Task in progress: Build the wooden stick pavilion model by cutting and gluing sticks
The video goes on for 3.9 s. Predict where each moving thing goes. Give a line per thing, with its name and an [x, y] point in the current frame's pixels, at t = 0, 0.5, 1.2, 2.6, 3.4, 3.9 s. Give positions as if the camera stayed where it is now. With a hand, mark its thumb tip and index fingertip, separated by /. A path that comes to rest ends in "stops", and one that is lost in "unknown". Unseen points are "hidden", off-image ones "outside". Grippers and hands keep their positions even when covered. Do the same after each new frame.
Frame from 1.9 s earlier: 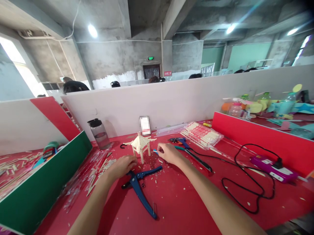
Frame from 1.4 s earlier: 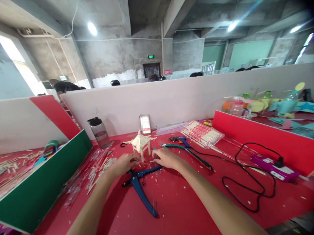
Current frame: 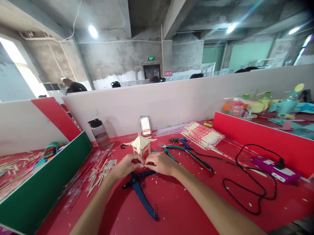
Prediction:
short wooden stick piece: [143, 165] [143, 166] [144, 163] hidden hidden [153, 166]
left hand: [145, 165]/[144, 167] [144, 166]/[143, 168] [142, 163]/[142, 165] [133, 152]/[134, 154] [135, 158]/[133, 161] [134, 171]/[131, 172]
right hand: [146, 167]/[146, 167] [145, 167]/[145, 167] [146, 164]/[146, 164] [152, 164]/[152, 166] [154, 163]/[152, 163] [158, 163]/[153, 163]

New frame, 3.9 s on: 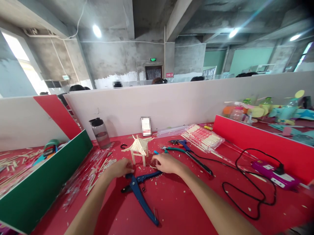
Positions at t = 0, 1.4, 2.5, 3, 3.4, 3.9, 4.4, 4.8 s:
short wooden stick piece: [153, 167] [144, 168] [146, 161] [148, 151] [145, 151] [143, 154] stops
left hand: [133, 171]/[130, 172] [145, 171]/[143, 176] [150, 164]/[143, 171] [142, 152]/[144, 159] [141, 152]/[136, 160] [140, 153]/[137, 159] stops
right hand: [158, 165]/[153, 164] [147, 168]/[146, 169] [148, 162]/[147, 162] [149, 152]/[150, 151] [147, 153]/[147, 152] [144, 153]/[146, 153] stops

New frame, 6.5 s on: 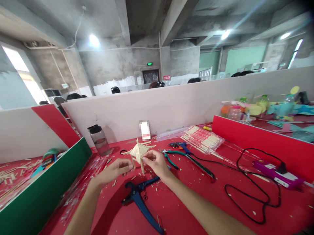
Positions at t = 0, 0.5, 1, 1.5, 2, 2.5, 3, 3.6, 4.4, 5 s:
left hand: [134, 166]/[131, 172] [138, 165]/[142, 157] [137, 163]/[142, 157] [137, 163]/[142, 158] [137, 163]/[141, 159] [137, 163]/[139, 158] [137, 163]/[140, 158] [137, 163]/[141, 160] [134, 159]/[139, 156] [141, 164]/[145, 164]
right hand: [143, 158]/[145, 158] [143, 158]/[145, 158] [142, 158]/[145, 156] [142, 158]/[146, 157] [142, 158]/[147, 157] [141, 158]/[147, 158] [142, 158]/[147, 157] [142, 158]/[147, 157] [145, 157]/[150, 156] [145, 162]/[151, 159]

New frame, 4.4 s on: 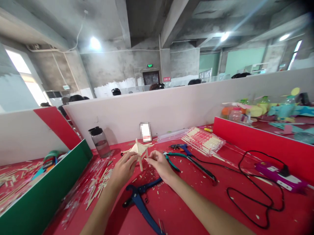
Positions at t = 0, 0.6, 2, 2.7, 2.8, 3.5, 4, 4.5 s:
blue marker pen: hidden hidden hidden hidden [162, 164] [159, 162] [160, 148] [156, 151]
short wooden stick piece: [146, 159] [145, 165] [150, 176] [148, 171] [148, 171] [146, 170] stops
left hand: [136, 161]/[140, 159] [142, 167]/[146, 167] [147, 181]/[148, 187] [144, 176]/[143, 181] [144, 175]/[142, 181] [143, 172]/[143, 179] stops
right hand: [146, 160]/[151, 159] [147, 165]/[153, 162] [152, 178]/[153, 171] [154, 163]/[155, 161] [160, 156]/[160, 156] [164, 166]/[163, 164] [164, 152]/[164, 156] [160, 152]/[161, 157]

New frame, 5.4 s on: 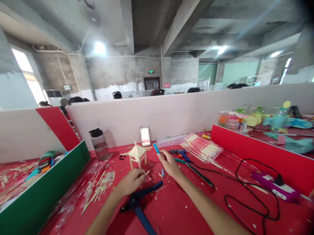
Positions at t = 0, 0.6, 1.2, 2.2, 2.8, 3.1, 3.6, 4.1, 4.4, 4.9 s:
blue marker pen: [158, 150] [159, 162] [157, 164] [157, 165] [160, 159] [163, 157] [164, 171] [164, 171] [159, 170] [159, 167]
left hand: [146, 176]/[144, 183] [147, 173]/[144, 180] [148, 171]/[144, 180] [148, 172]/[144, 180] [147, 171]/[144, 180] [147, 174]/[144, 182] [146, 174]/[144, 181] [147, 173]/[145, 182] [151, 175]/[150, 181] [151, 176]/[150, 183]
right hand: [159, 154]/[158, 156] [152, 165]/[151, 165] [151, 168]/[149, 168] [150, 170]/[149, 169] [154, 162]/[151, 161] [157, 159]/[154, 156] [164, 176]/[159, 172] [161, 173]/[158, 172] [155, 176]/[153, 171] [152, 175]/[151, 169]

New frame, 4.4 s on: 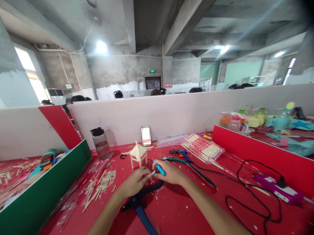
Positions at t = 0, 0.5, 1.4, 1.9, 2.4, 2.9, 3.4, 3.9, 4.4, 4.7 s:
blue marker pen: [160, 169] [160, 167] [159, 159] [158, 160] [159, 160] [158, 161] [158, 161] [163, 151] stops
short wooden stick piece: [151, 174] [152, 174] [149, 170] stops
right hand: [156, 176]/[153, 171] [153, 174]/[152, 168] [157, 157]/[153, 163] [156, 159]/[153, 164] [156, 161]/[152, 164] [154, 162]/[151, 165] [152, 166]/[151, 168] [159, 155]/[160, 158] [159, 154]/[162, 159] [160, 154]/[163, 159]

